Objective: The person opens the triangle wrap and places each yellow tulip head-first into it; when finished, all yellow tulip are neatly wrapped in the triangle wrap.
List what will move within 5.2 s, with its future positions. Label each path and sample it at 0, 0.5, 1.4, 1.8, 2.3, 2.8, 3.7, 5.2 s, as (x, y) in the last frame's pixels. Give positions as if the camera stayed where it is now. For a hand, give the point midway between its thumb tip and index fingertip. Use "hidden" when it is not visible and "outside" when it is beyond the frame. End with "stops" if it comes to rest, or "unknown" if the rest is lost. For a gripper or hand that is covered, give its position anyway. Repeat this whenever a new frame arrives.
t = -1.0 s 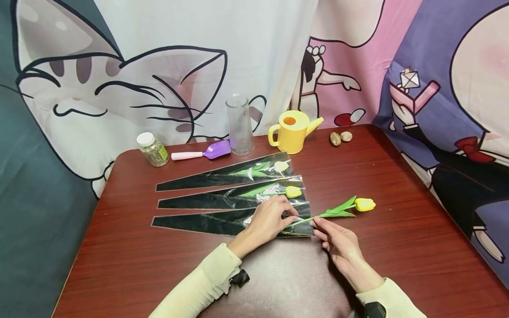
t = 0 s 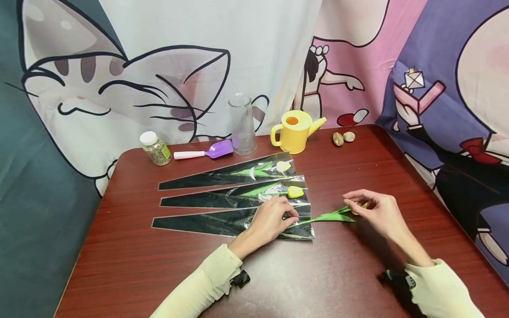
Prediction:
yellow tulip with green stem: (331, 216) (331, 216) (331, 216) (326, 217) (307, 225) (298, 226) (295, 227) (287, 229)
right hand: (346, 203) (351, 214) (346, 215) (342, 217) (319, 225) (316, 223) (335, 218) (316, 223)

